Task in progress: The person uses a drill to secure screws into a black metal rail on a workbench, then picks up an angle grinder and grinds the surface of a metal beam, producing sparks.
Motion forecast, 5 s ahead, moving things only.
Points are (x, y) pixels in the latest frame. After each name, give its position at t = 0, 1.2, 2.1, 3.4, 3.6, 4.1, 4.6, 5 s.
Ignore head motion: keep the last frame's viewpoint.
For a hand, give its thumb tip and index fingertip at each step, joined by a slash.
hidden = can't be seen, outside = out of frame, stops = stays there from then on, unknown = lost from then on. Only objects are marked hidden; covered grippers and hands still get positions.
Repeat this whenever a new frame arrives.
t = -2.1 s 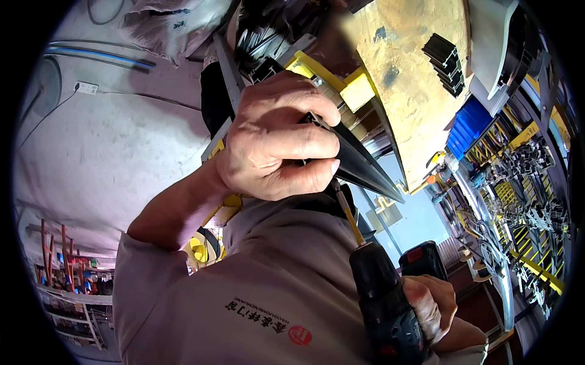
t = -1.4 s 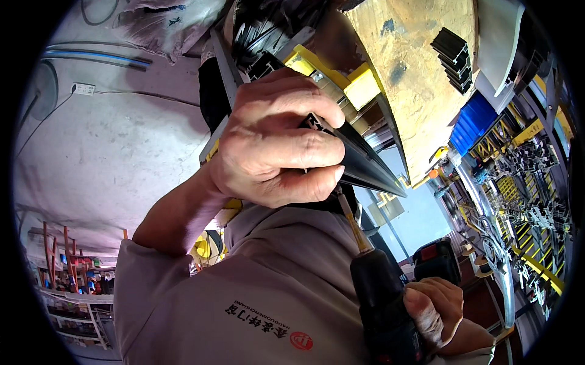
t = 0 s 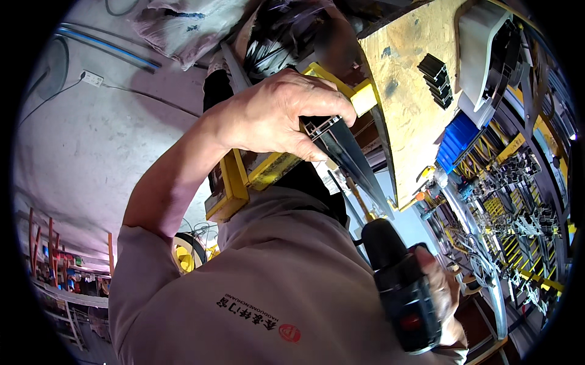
long black metal rail: (352, 162) (360, 174) (362, 180) (376, 186) (360, 184) (357, 179) (353, 184) (350, 179)
blue cordless drill with gold bit: (404, 297) (399, 299) (392, 300) (385, 293) (386, 289) (375, 299) (384, 280) (375, 292)
left hand: (318, 157)/(348, 124) (317, 160)/(350, 145) (320, 163)/(342, 146) (331, 164)/(356, 147) (327, 166)/(361, 132) (342, 161)/(358, 102) (341, 158)/(343, 119) (336, 157)/(342, 118)
right hand: (390, 300)/(400, 258) (416, 273)/(391, 271) (389, 297)/(404, 263) (399, 289)/(400, 264) (386, 298)/(400, 255) (375, 295)/(382, 272) (394, 293)/(398, 254) (382, 295)/(390, 278)

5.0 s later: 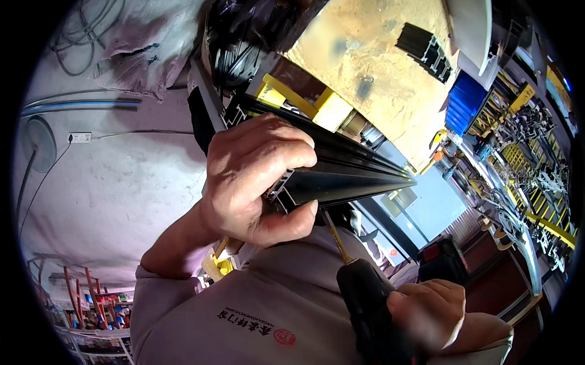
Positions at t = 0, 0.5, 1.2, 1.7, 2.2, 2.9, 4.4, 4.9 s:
long black metal rail: (353, 179) (354, 159) (379, 173) (388, 172) (400, 181) (380, 158) (387, 269) (400, 283)
blue cordless drill with gold bit: (377, 319) (394, 338) (433, 249) (454, 201) (448, 179) stops
left hand: (310, 202)/(307, 155) (292, 171)/(298, 135) (304, 188)/(314, 183) (384, 189)/(390, 181) (361, 177)/(358, 183) (346, 138)/(352, 132) (378, 310)/(380, 308) (391, 305)/(398, 303)
right hand: (389, 315)/(393, 302) (394, 331)/(415, 303) (405, 246)/(424, 225) (441, 182)/(446, 180) (434, 160)/(439, 157) (401, 187)/(398, 174) (389, 247)/(389, 238) (395, 264)/(401, 247)

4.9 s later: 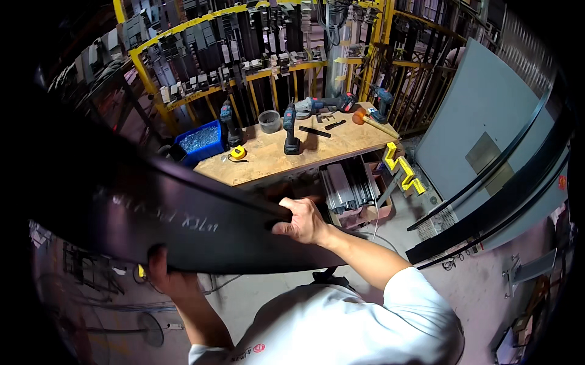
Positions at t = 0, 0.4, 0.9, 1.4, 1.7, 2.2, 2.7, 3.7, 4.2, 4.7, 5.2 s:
long black metal rail: (224, 233) (173, 181) (323, 175) (333, 172) (316, 166) (235, 195) (213, 200) (263, 209) (273, 205) (303, 180) (298, 184)
left hand: (157, 252)/(157, 238) (202, 220)/(186, 205) (301, 227)/(298, 206) (320, 194)/(315, 171) (259, 205)/(252, 176) (244, 193)/(245, 188) (224, 200)/(226, 197) (202, 224)/(203, 214) (212, 220)/(214, 207) (304, 193)/(296, 181) (308, 193)/(298, 189)
right hand: (270, 232)/(282, 210) (288, 188)/(316, 133) (356, 150)/(328, 140) (354, 160)/(336, 156) (351, 159)/(337, 154) (333, 165)/(318, 165) (307, 179)/(294, 178) (283, 214)/(274, 213) (299, 196)/(298, 202) (327, 108)/(324, 102) (328, 104)/(328, 99)

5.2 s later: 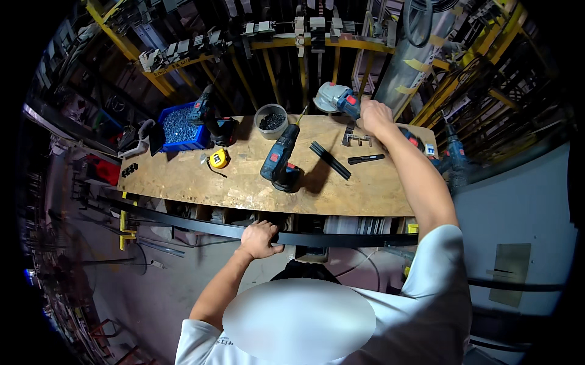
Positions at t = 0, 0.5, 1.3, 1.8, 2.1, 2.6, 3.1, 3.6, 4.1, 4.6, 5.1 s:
long black metal rail: (270, 236) (213, 200) stops
cordless angle grinder: (355, 107) (363, 256) (353, 299) (402, 286) (398, 260) (253, 324) (185, 315) (173, 319) (160, 315) (137, 279) (136, 233)
left hand: (281, 246)/(273, 235) (328, 201)/(351, 196) (336, 235)/(360, 230) (386, 226)/(404, 205) (366, 317)/(373, 251) (269, 336)/(275, 308) (221, 332)/(225, 306) (204, 338)/(207, 328) (183, 331)/(182, 292) (137, 291)/(128, 256) (134, 247)/(135, 232)
right hand: (365, 120)/(368, 109) (354, 280)/(380, 266) (333, 304)/(373, 289) (360, 299)/(398, 280) (367, 308)/(399, 268) (258, 350)/(270, 251) (180, 346)/(128, 290) (163, 343)/(124, 289) (153, 341)/(108, 276) (132, 269)/(104, 224) (121, 133)/(123, 129)

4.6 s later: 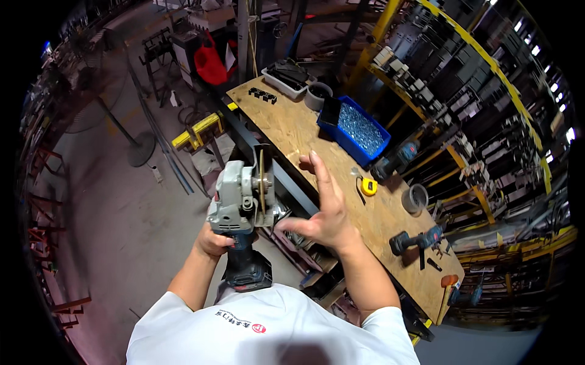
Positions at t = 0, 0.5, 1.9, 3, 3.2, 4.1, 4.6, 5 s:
cordless angle grinder: (236, 224) (222, 151) (224, 122) (252, 118) (256, 118) (256, 123) (257, 130) (258, 128)
yellow and black T-handle hex key: hidden (290, 59) (309, 73) (339, 50) (354, 46) (324, 48) (330, 57) (319, 55)
left hand: (234, 243)/(246, 189) (213, 167)/(220, 151) (219, 135)/(229, 125) (248, 136)/(253, 119) (250, 137)/(256, 119) (246, 142)/(257, 120) (244, 149)/(260, 127) (243, 147)/(260, 130)
right hand: (278, 224)/(315, 151) (294, 63)/(296, 62) (312, 72)/(310, 68) (351, 37)/(352, 42) (372, 27)/(370, 36) (336, 24)/(341, 46) (337, 38)/(349, 44) (332, 46)/(338, 35)

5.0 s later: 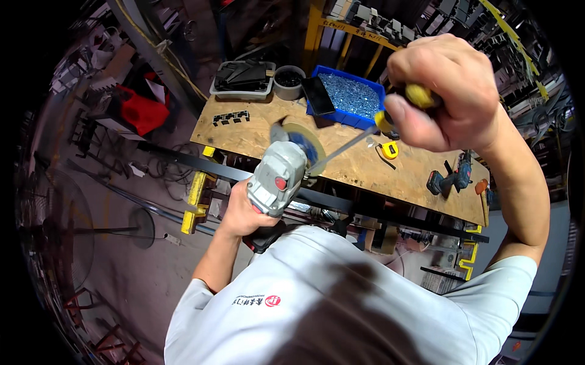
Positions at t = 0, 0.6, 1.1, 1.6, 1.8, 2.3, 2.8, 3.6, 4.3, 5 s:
cordless angle grinder: (275, 185) (274, 176) (276, 169) (284, 161) (286, 157) (286, 162) (300, 203) (317, 231) (309, 214) (303, 219)
yellow and black T-handle hex key: (381, 125) (379, 96) (338, 82) (365, 65) (358, 49) (364, 56) (418, 116) (409, 156) (414, 134) (370, 96)
left hand: (278, 218)/(278, 185) (271, 210)/(288, 167) (272, 195)/(290, 151) (276, 189)/(298, 147) (277, 187)/(301, 147) (279, 194)/(297, 160) (285, 232)/(301, 199) (299, 256)/(312, 234) (297, 243)/(309, 216) (303, 195)/(318, 205)
right hand: (391, 99)/(397, 75) (428, 63)/outside outside outside outside outside/(370, 2) (457, 63)/(438, 59) (433, 118)/(429, 125) (468, 106)/(417, 87) (356, 191)/(343, 171)

